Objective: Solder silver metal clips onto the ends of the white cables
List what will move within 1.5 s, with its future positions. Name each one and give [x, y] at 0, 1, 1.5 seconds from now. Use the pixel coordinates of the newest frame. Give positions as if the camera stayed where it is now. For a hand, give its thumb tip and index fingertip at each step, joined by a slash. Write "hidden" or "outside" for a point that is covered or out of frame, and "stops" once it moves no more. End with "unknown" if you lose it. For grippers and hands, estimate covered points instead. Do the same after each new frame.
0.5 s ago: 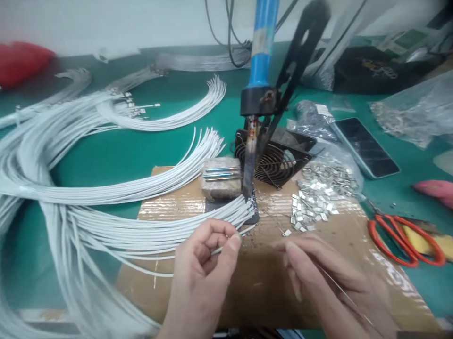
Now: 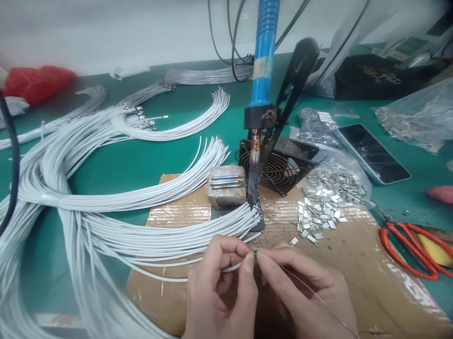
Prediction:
white cable: [231, 268] [227, 257] [232, 259]
thin solder wire: [311, 290] [327, 276] [335, 270]
left hand: [257, 252]/[253, 264] [255, 244]/[246, 251] [256, 252]/[250, 259]
right hand: [254, 258]/[251, 266] [293, 245]/[299, 248] [270, 235]/[274, 242]

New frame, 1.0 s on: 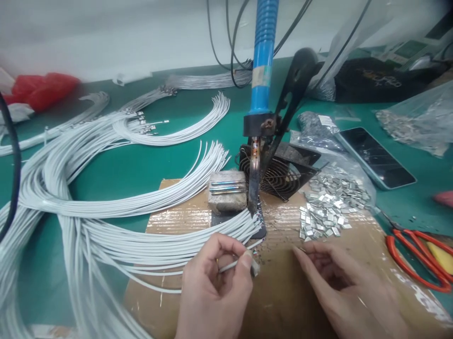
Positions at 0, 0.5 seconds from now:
thin solder wire: [333, 290] [341, 283]
silver metal clip: [255, 268] [265, 267]
left hand: [256, 254]/[248, 261] [258, 262]/[252, 270]
right hand: [296, 253]/[302, 256] [271, 245]/[276, 251]

